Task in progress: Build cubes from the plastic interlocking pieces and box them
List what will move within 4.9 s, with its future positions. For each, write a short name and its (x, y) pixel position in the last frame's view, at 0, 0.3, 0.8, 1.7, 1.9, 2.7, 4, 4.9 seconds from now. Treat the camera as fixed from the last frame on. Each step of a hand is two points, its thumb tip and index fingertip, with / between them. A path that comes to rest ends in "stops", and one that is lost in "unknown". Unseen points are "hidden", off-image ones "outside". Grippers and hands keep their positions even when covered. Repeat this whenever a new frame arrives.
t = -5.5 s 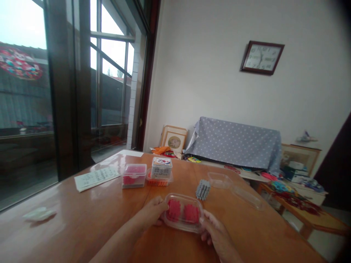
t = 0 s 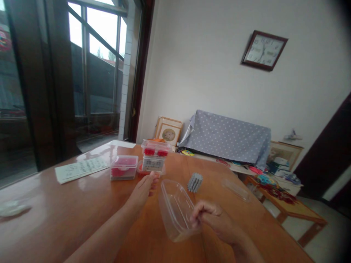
open clear plastic container: (178, 210) (179, 225) (182, 225) (188, 231) (187, 228) stops
stack of grey interlocking pieces: (195, 183) (195, 183) (195, 183) (195, 183) (195, 183) (195, 183) (186, 193) (184, 191)
left hand: (154, 174)/(159, 180) (167, 192)/(167, 195) (172, 204)/(168, 201) (174, 200)/(168, 211) (168, 182)/(167, 191) (186, 168)/(186, 180) (177, 179)/(179, 191) (167, 186)/(170, 193)
right hand: (200, 215)/(195, 220) (200, 225)/(193, 229) (196, 210)/(192, 204) (201, 202)/(196, 204) (216, 186)/(209, 188) (215, 177)/(204, 181) (205, 185)/(190, 188) (216, 185)/(210, 187)

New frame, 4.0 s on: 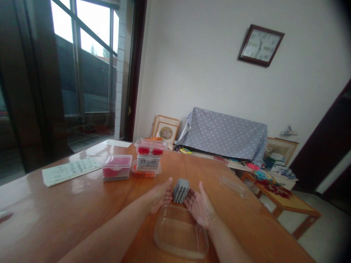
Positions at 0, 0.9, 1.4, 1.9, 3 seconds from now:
clear plastic lid: (234, 186) (234, 186) (234, 186) (231, 186) (204, 191)
left hand: (171, 178)/(174, 190) (161, 186)/(164, 192) unknown
right hand: (201, 183)/(185, 186) (212, 182)/(206, 184) (220, 184)/(221, 181) (217, 186)/(219, 183) (195, 195)/(194, 197)

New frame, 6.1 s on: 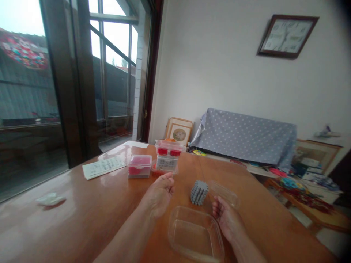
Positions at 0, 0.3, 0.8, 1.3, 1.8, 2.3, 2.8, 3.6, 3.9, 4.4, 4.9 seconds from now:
grey interlocking square piece: hidden hidden hidden hidden hidden (201, 184) (201, 184) (189, 218) (186, 220) stops
left hand: (173, 179)/(171, 174) (180, 185)/(175, 179) (181, 185)/(179, 187) (179, 204)/(179, 206) (179, 201)/(181, 203) (183, 196)/(182, 199) (183, 196)/(182, 199) (182, 199)/(181, 201) (185, 202)/(182, 204) (184, 202)/(182, 204) (181, 201)/(182, 204)
right hand: (217, 198)/(216, 199) (217, 198)/(215, 199) (218, 197)/(216, 199) (219, 193)/(218, 195) (216, 187)/(215, 187) (206, 193)/(206, 179) (205, 191)/(203, 180) (194, 230)/(191, 216) (192, 234)/(189, 221) (192, 235)/(188, 221) (204, 193)/(204, 186)

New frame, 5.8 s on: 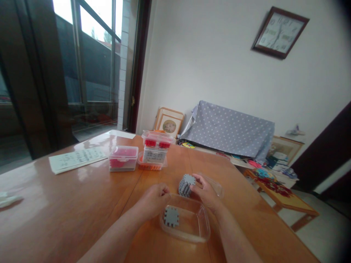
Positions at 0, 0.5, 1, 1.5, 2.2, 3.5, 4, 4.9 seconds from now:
grey interlocking square piece: (189, 180) (180, 206) (173, 215) (172, 215) (171, 215) hidden hidden hidden
grey interlocking square piece: hidden (189, 180) (189, 180) (189, 180) (189, 180) (175, 211) (172, 214) (172, 213)
left hand: (167, 196)/(169, 198) (171, 196)/(169, 199) (173, 198)/(169, 199) (174, 197)/(168, 199) (166, 196)/(167, 198) (176, 197)/(168, 201) (176, 197)/(167, 200) (172, 197)/(168, 200)
right hand: (192, 186)/(192, 176) (186, 218)/(182, 201) (180, 229)/(176, 215) (179, 229)/(177, 218) (192, 187)/(195, 174) (180, 226)/(178, 209) (179, 229)/(176, 210) (194, 185)/(195, 176)

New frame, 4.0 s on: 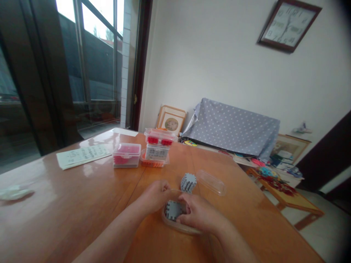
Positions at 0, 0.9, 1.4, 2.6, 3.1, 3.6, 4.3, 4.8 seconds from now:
grey interlocking square piece: (190, 178) (190, 178) (190, 178) (193, 177) (176, 207) stops
left hand: (178, 193)/(169, 196) (174, 192)/(170, 195) (173, 193)/(169, 196) (175, 193)/(170, 196) (178, 194)/(170, 197) (178, 194)/(170, 197) (172, 193)/(170, 196) (171, 192)/(169, 195)
right hand: (181, 223)/(178, 205) (195, 181)/(197, 173) (193, 184)/(192, 175) (194, 186)/(196, 175) (181, 220)/(180, 205) (181, 222)/(179, 207) (192, 185)/(196, 172) unknown

